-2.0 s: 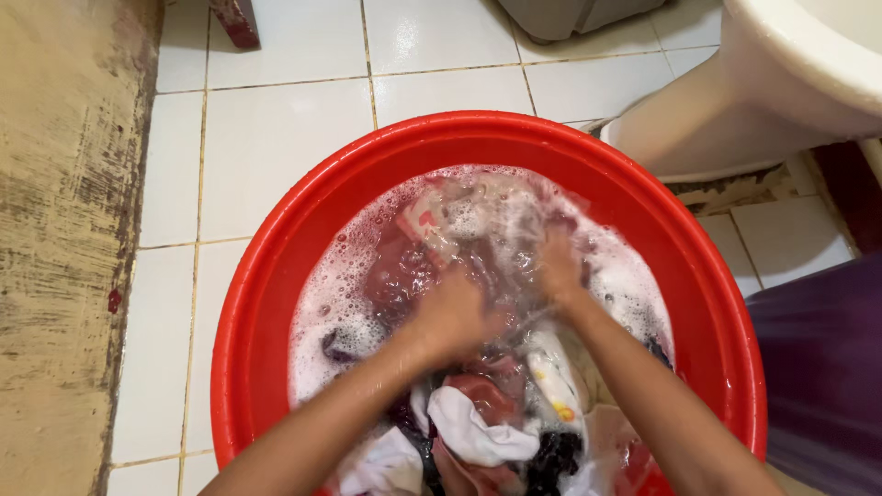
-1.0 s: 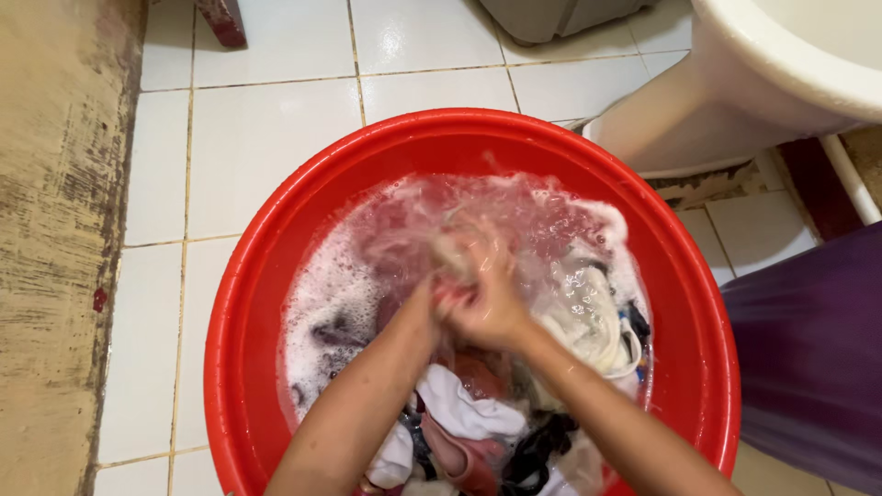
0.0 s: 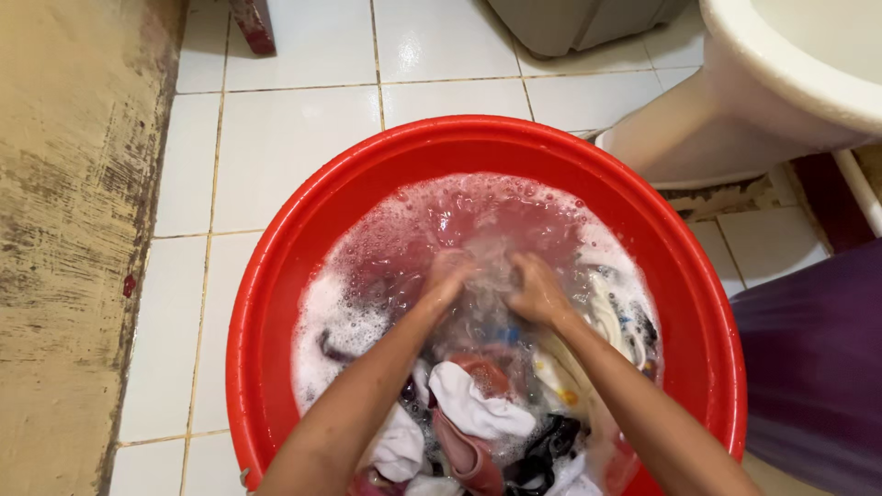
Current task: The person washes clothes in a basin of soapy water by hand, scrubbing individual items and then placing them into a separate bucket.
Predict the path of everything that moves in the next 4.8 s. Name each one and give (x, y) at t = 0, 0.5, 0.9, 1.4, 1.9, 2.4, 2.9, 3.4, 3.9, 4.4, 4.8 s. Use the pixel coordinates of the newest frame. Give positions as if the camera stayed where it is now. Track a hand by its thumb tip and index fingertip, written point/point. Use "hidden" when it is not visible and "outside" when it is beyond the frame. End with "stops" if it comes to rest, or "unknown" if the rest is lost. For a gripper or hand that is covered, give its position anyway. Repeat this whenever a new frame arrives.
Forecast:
beige and pink patterned garment: (488, 278) (490, 267) (519, 210) (467, 273) (543, 230) (584, 251) (594, 213) (552, 375) (751, 231) outside outside
cream garment with yellow spots: (606, 314) (606, 314) (606, 314) (606, 314) (606, 314) (606, 314) (606, 314) (606, 314) (606, 314) (594, 319) (576, 296)
left hand: (473, 257)/(469, 256) (490, 226)/(523, 224) (491, 199)/(476, 188) (451, 299)/(448, 254) (522, 283)/(508, 224) (550, 299)/(539, 224) (563, 182)/(565, 168) (586, 431)/(596, 427) (708, 203)/(703, 197) (677, 249)/(690, 226) (530, 283)/(538, 252)
right hand: (504, 284)/(505, 266) (454, 272)/(475, 241) (594, 167)/(572, 168) (501, 295)/(520, 259) (607, 226)/(574, 210) (657, 212)/(616, 205) (624, 175)/(591, 177) (518, 355)/(520, 367) (656, 249)/(636, 235) (596, 310)/(609, 301) (605, 307)/(603, 295)

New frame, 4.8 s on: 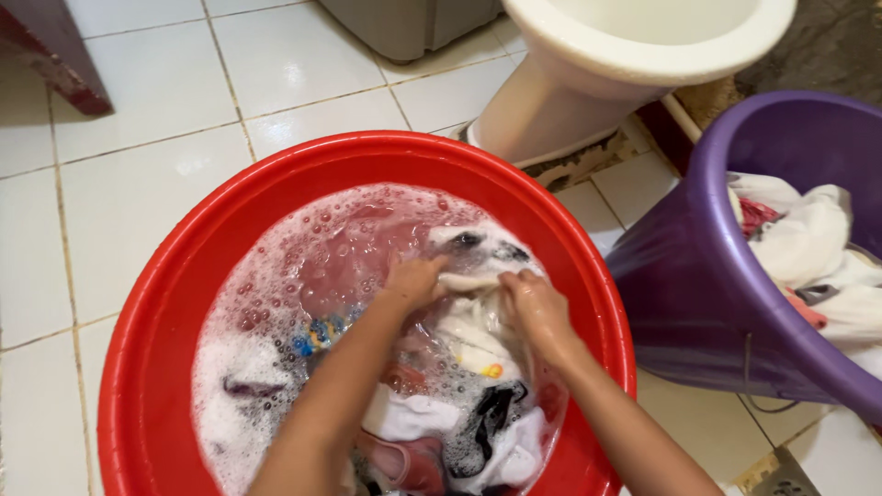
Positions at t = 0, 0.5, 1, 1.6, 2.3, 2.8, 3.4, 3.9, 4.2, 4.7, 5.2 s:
cream garment with yellow spots: (471, 292) (391, 193) (381, 251) (376, 234) (391, 270) (393, 248) (403, 258) (409, 287) (420, 286) (377, 245) (395, 264)
white sock: (412, 413) (412, 413) (438, 443) (346, 404) stops
dusty pink garment: (404, 460) (404, 460) (411, 475) (332, 441) stops
left hand: (442, 287)/(444, 254) (409, 331)/(412, 310) (457, 439)/(471, 433) (345, 279)/(348, 280) (335, 298)/(346, 272) (299, 223)/(307, 225) (347, 286)/(354, 270) (350, 294)/(352, 274) (370, 311)/(365, 292) (298, 169)/(304, 172) (334, 258)/(321, 245)
right hand: (505, 294)/(503, 282) (448, 125)/(423, 121) (427, 257)/(426, 220) (405, 234)/(412, 222) (449, 275)/(445, 261) (505, 213)/(499, 219) (432, 307)/(432, 260) (447, 298)/(456, 268) (459, 303)/(464, 295) (491, 241)/(490, 234) (469, 291)/(469, 275)

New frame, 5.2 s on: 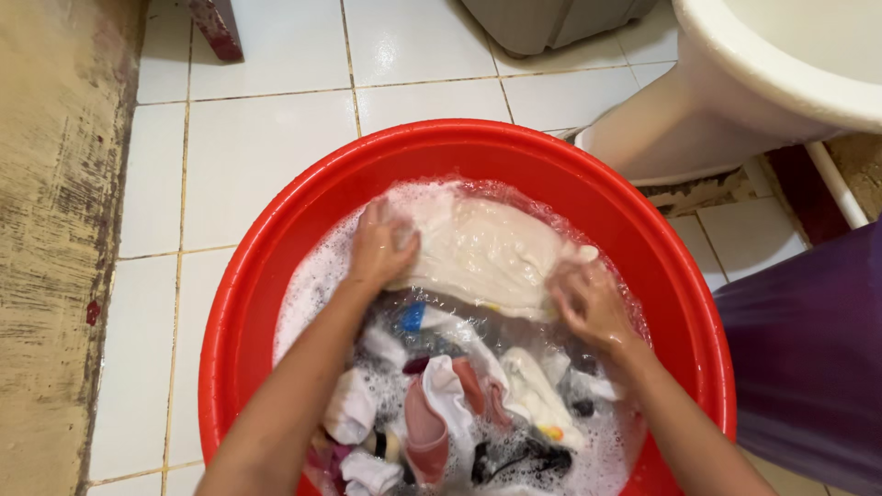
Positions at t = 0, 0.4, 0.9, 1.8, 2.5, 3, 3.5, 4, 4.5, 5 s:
cream garment with yellow spots: (485, 255) (493, 270) (494, 236) (488, 268) (521, 241) (481, 277) (465, 250) (502, 216) (483, 243) (566, 204)
left hand: (420, 236)/(410, 222) (481, 284)/(461, 253) (483, 224)/(504, 232) (484, 255)/(499, 255) (495, 230)/(472, 205) (475, 293)/(469, 272) (458, 212)/(483, 217) (452, 190)/(426, 178) (476, 290)/(460, 249) (532, 258)/(519, 202)
right hand: (551, 297)/(553, 280) (508, 304)/(510, 272) (469, 236)/(481, 226) (488, 279)/(491, 263) (566, 233)/(575, 241) (489, 301)/(493, 281) (444, 274)/(462, 237) (560, 202)/(580, 189) (518, 280)/(532, 238) (614, 201)/(609, 174)

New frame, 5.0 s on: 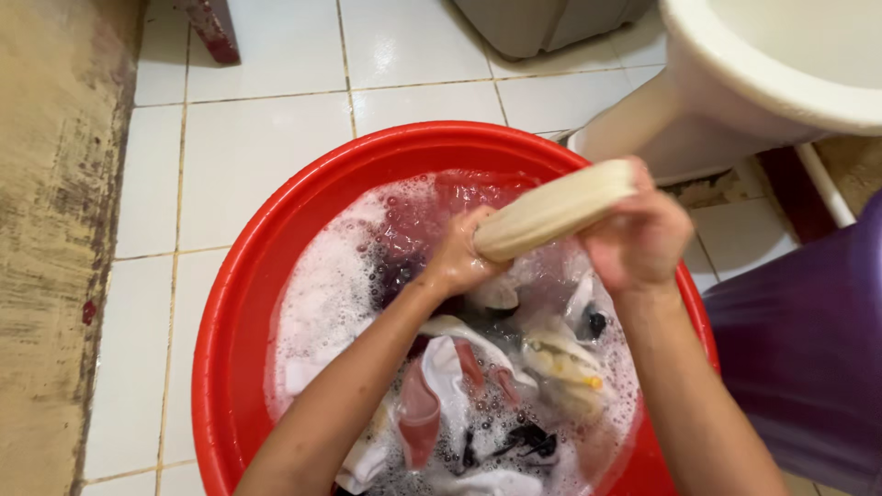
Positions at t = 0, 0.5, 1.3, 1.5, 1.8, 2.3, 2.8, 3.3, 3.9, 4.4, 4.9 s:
cream garment with yellow spots: (554, 209) (564, 262) (556, 355) (565, 353) (639, 257) outside stops
cream garment with orange and blue print: (565, 369) (565, 369) (565, 369) (565, 369) (565, 369) (566, 381) (603, 369) (605, 204) (523, 274) (508, 291) (540, 300)
white sock with blue toe: (438, 327) (438, 327) (438, 327) (438, 327) (438, 327) (438, 327) (438, 327) (410, 366) (416, 382) (427, 477) (433, 417)
dark purple garment: (398, 273) (398, 273) (398, 273) (398, 273) (398, 273) (398, 273) (398, 273) (398, 273) (473, 361) (457, 395) (458, 379)
left hand: (523, 262)/(511, 207) (552, 327)/(509, 225) (598, 374)/(590, 382) (597, 397)/(591, 400) (599, 235)/(602, 219) (770, 252)/(778, 230) (494, 311)/(523, 290) (475, 419)/(482, 405) (483, 346)/(466, 304) (490, 479)/(488, 434) (455, 294)/(452, 286)
right hand: (602, 207)/(597, 181) (630, 212)/(596, 214) (521, 326)/(516, 327) (534, 327)/(522, 330) (725, 265)/(703, 228) (579, 365)/(579, 340) (616, 332)/(614, 332) (629, 165)/(613, 142) (528, 302)/(564, 268) (543, 307)/(568, 274) (579, 286)/(582, 290)

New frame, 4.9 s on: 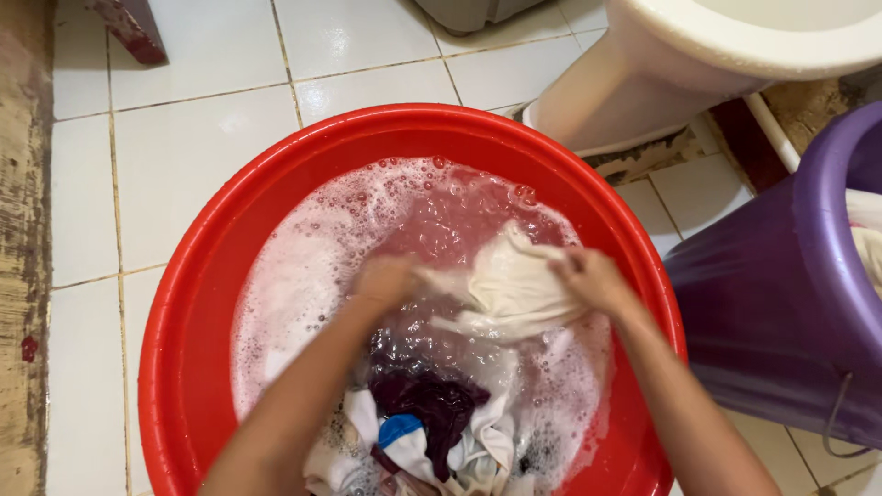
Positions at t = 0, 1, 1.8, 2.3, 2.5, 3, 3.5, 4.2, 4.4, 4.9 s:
cream garment with orange and blue print: (513, 287) (461, 287) (495, 237) (471, 272) (466, 286) (461, 244) (448, 280) (450, 234) (479, 232) (485, 286)
left hand: (428, 288)/(425, 281) (415, 251)/(436, 262) (482, 239)/(474, 234) (395, 293)/(392, 269) (368, 273)/(364, 259) (369, 276)/(369, 260) (434, 297)/(429, 260) (456, 201)/(488, 201) (475, 219)/(473, 219) (441, 290)/(475, 260)
right hand: (551, 269)/(555, 272) (498, 278)/(479, 261) (529, 187)/(514, 202) (524, 287)/(528, 276) (566, 264)/(559, 261) (609, 214)/(596, 208) (490, 307)/(478, 272) (427, 258)/(456, 213) (489, 195)/(490, 199) (502, 309)/(512, 303)

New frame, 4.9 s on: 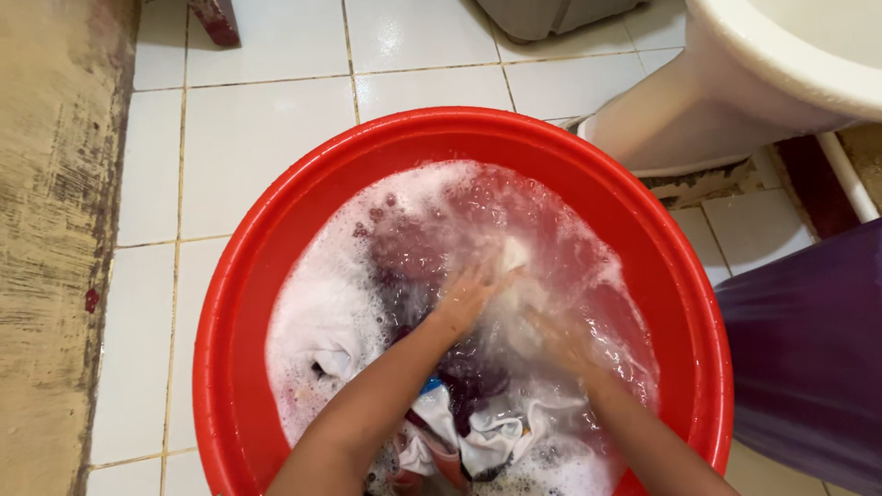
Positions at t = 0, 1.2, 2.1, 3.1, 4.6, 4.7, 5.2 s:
cream garment with orange and blue print: (518, 292) (524, 245) (529, 287) (544, 270) (660, 252) (736, 223) outside
left hand: (468, 290)/(507, 264) (471, 224)/(446, 210) (515, 307)/(523, 247) (520, 226)/(550, 237) (617, 204)/(622, 188) (714, 164)/(706, 144) (718, 204)/(710, 205)
right hand: (530, 317)/(540, 311) (615, 228)/(619, 220) (544, 314)/(536, 295) (546, 248)/(553, 223) (816, 265)/(754, 257) (784, 259)/(732, 217) (536, 281)/(540, 268)

